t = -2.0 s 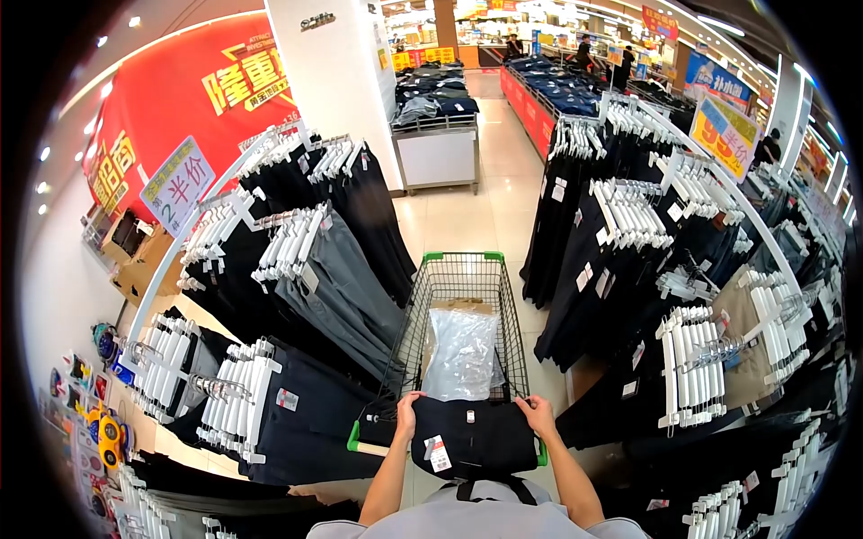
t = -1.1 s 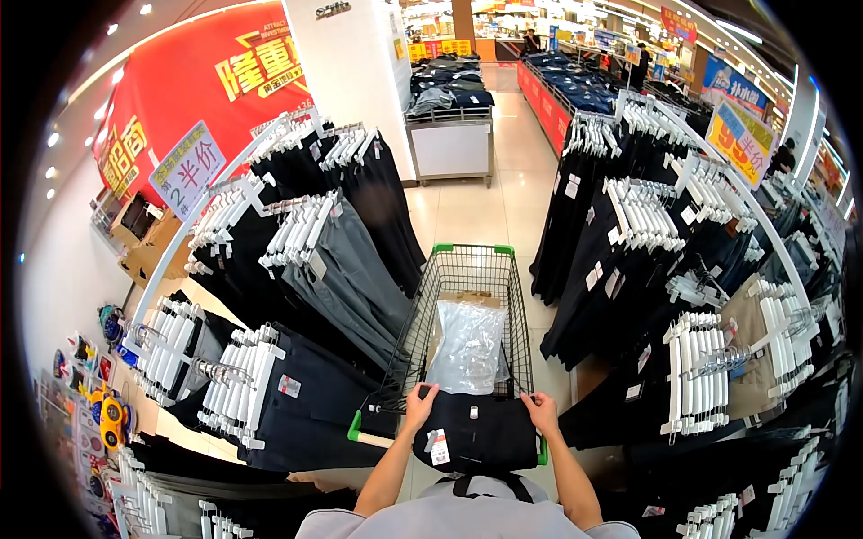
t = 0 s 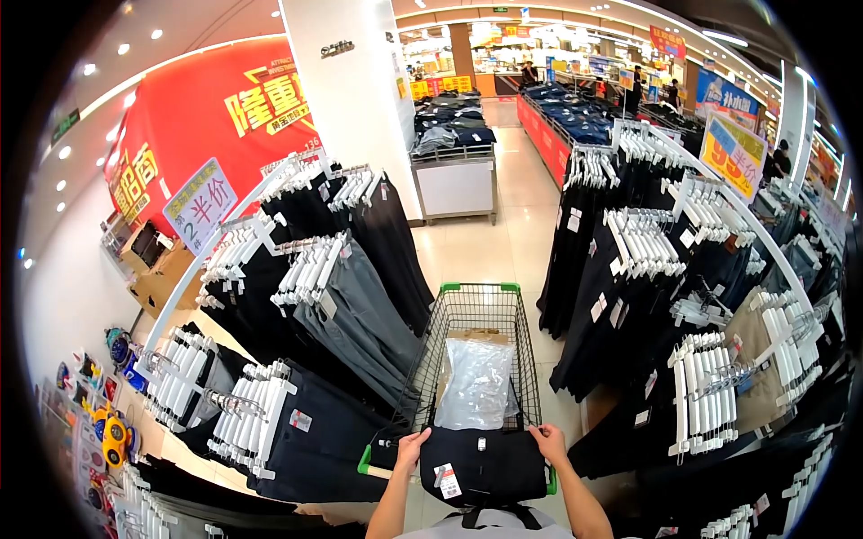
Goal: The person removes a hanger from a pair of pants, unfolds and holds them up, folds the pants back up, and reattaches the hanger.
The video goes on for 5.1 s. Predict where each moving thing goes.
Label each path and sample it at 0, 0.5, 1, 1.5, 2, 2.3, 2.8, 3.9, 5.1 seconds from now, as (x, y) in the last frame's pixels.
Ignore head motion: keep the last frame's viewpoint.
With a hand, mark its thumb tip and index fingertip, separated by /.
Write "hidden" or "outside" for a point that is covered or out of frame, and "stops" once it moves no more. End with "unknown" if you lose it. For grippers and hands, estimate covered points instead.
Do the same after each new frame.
right hand: (530, 427)/(536, 432) (531, 426)/(537, 432) (531, 426)/(538, 433) (532, 427)/(538, 433) (532, 426)/(538, 432) (532, 426)/(538, 432) (532, 426)/(538, 433) (530, 433)/(534, 440) (689, 405)/(698, 406)

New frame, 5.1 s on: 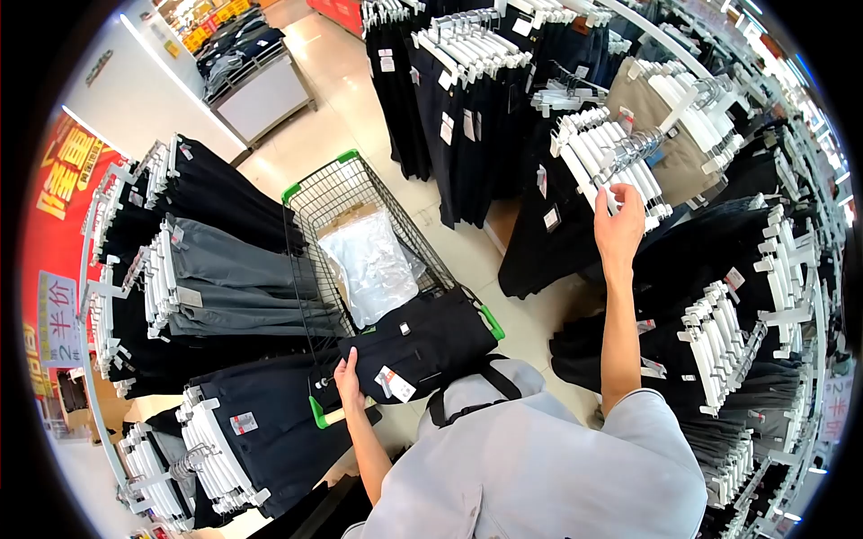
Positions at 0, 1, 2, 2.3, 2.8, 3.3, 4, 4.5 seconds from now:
left hand: (352, 350)/(358, 349) (354, 348)/(359, 348) (354, 348)/(360, 348) (354, 349)/(359, 348) (354, 348)/(359, 347) (355, 348)/(360, 347) (362, 365)/(361, 358) (359, 365)/(358, 357)
right hand: (601, 190)/(613, 188) (586, 185)/(591, 179) (594, 192)/(598, 187) (590, 192)/(594, 190) (585, 191)/(592, 189) (479, 266)/(482, 257) (423, 280)/(441, 289) (428, 269)/(447, 287)

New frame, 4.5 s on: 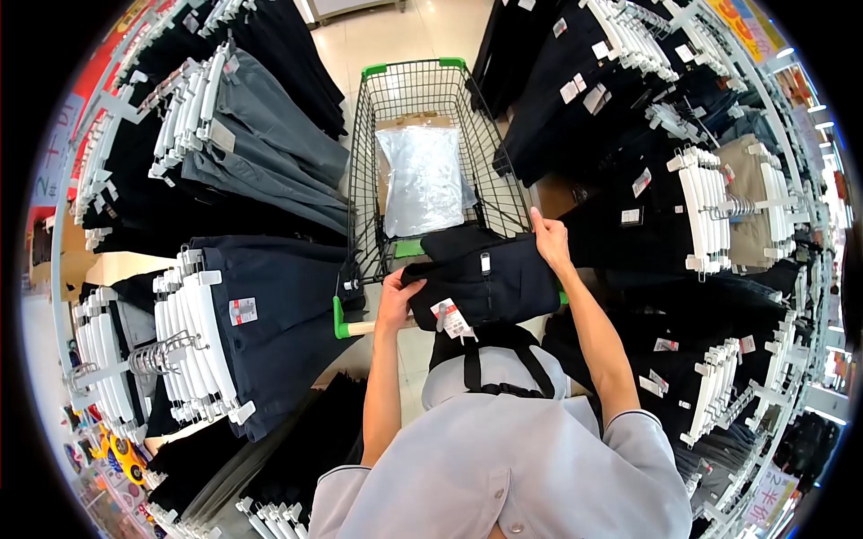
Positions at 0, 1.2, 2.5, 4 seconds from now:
black pants with tags: (483, 280) (482, 282) (510, 274) (469, 281)
white clip hanger: (690, 212) (701, 201) (550, 302) (484, 228)
left hand: (424, 280)/(426, 270) (414, 260)/(414, 260) (505, 297)/(506, 297) (410, 253)/(409, 249)
right hand: (533, 209)/(536, 233) (697, 221)/(700, 223) (579, 286)/(575, 273) (440, 212)/(445, 217)

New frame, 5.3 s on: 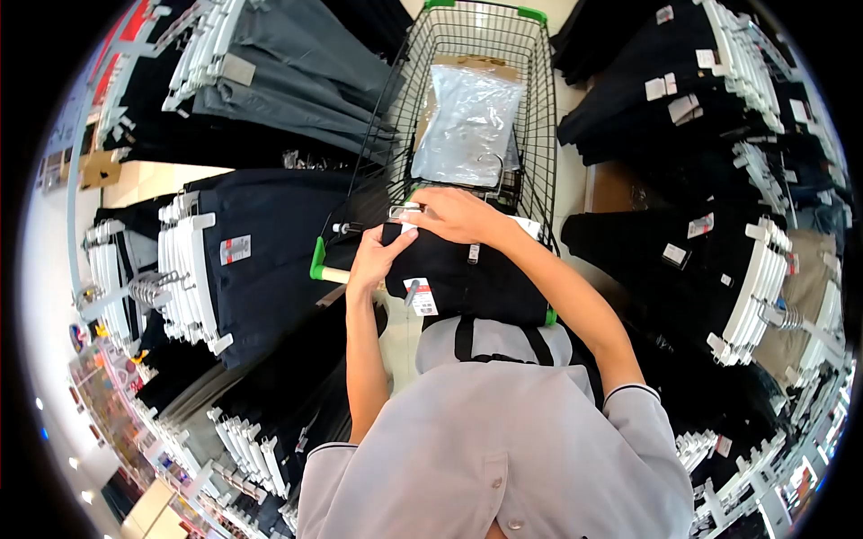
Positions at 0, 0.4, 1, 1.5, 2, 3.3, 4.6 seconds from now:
black pants with tags: (469, 274) (470, 272) (475, 270) (481, 266) (477, 268) (469, 279) (500, 293)
white clip hanger: (472, 221) (463, 206) (477, 212) (472, 202) (477, 200) (468, 207) (501, 229)
left hand: (414, 232)/(416, 227) (404, 222)/(411, 224) (411, 214)/(417, 219) (408, 209)/(415, 218) (400, 215)/(409, 216) (386, 225)/(395, 223) (546, 233)/(542, 221)
right hand: (409, 215)/(422, 208) (554, 219)/(563, 234) (536, 255)/(543, 249) (541, 241)/(545, 244) (549, 223)/(538, 236) (533, 236)/(537, 244) (541, 276)/(546, 258)

